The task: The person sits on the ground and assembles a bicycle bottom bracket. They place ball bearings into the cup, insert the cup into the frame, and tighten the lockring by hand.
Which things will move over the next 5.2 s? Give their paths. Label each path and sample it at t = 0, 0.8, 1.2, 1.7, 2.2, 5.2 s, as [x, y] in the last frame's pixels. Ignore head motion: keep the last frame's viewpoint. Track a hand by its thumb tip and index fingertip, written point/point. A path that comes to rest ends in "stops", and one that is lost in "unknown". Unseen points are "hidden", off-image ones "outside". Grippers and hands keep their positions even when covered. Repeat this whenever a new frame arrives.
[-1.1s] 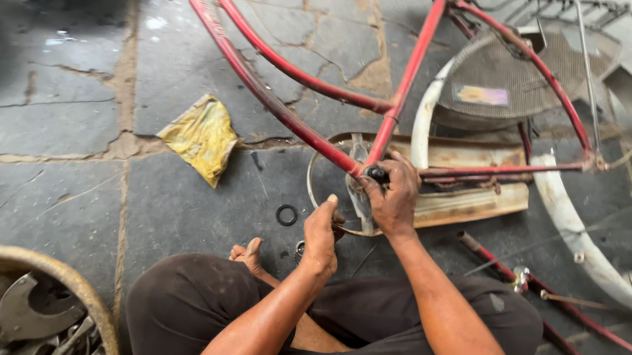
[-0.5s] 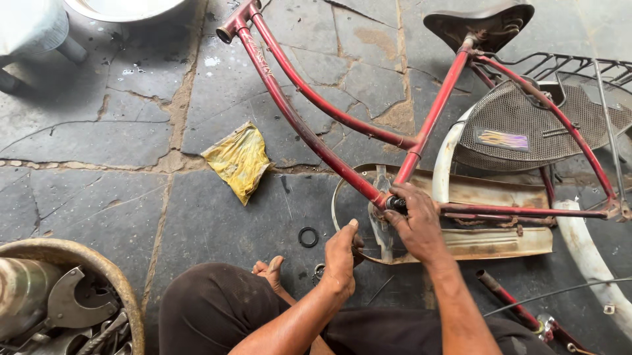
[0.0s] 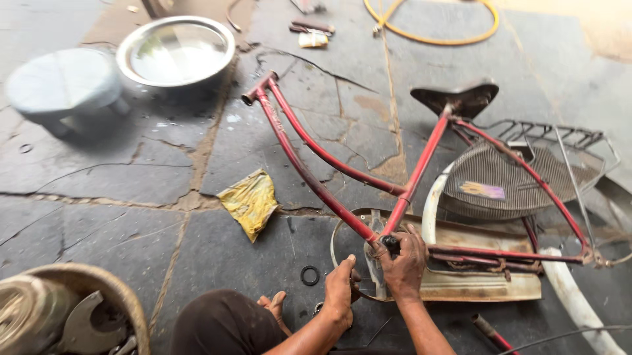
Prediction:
red bicycle frame with chain guard: [408, 193] [408, 198] [407, 196] [406, 190] [432, 186] [309, 185]
black bottom bracket cup: [390, 243] [388, 247] [385, 243] [385, 234] [415, 237] hidden
left hand: [350, 258]/[355, 276] [347, 261]/[352, 280] [342, 258]/[347, 275] [334, 241]/[345, 256] [356, 228]/[380, 247] [135, 349]/[122, 329]
right hand: [376, 246]/[393, 236] [401, 241]/[408, 233] [464, 252]/[465, 255] outside outside [385, 293]/[389, 279]

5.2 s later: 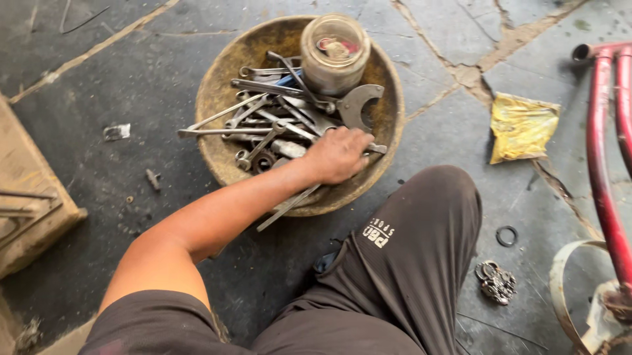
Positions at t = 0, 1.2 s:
flat steel spanner: [355, 144] [318, 150]
left hand: [368, 158]/[370, 136] [334, 134]/[325, 130]
right hand: [570, 332]/[583, 328] [479, 337]/[493, 334]

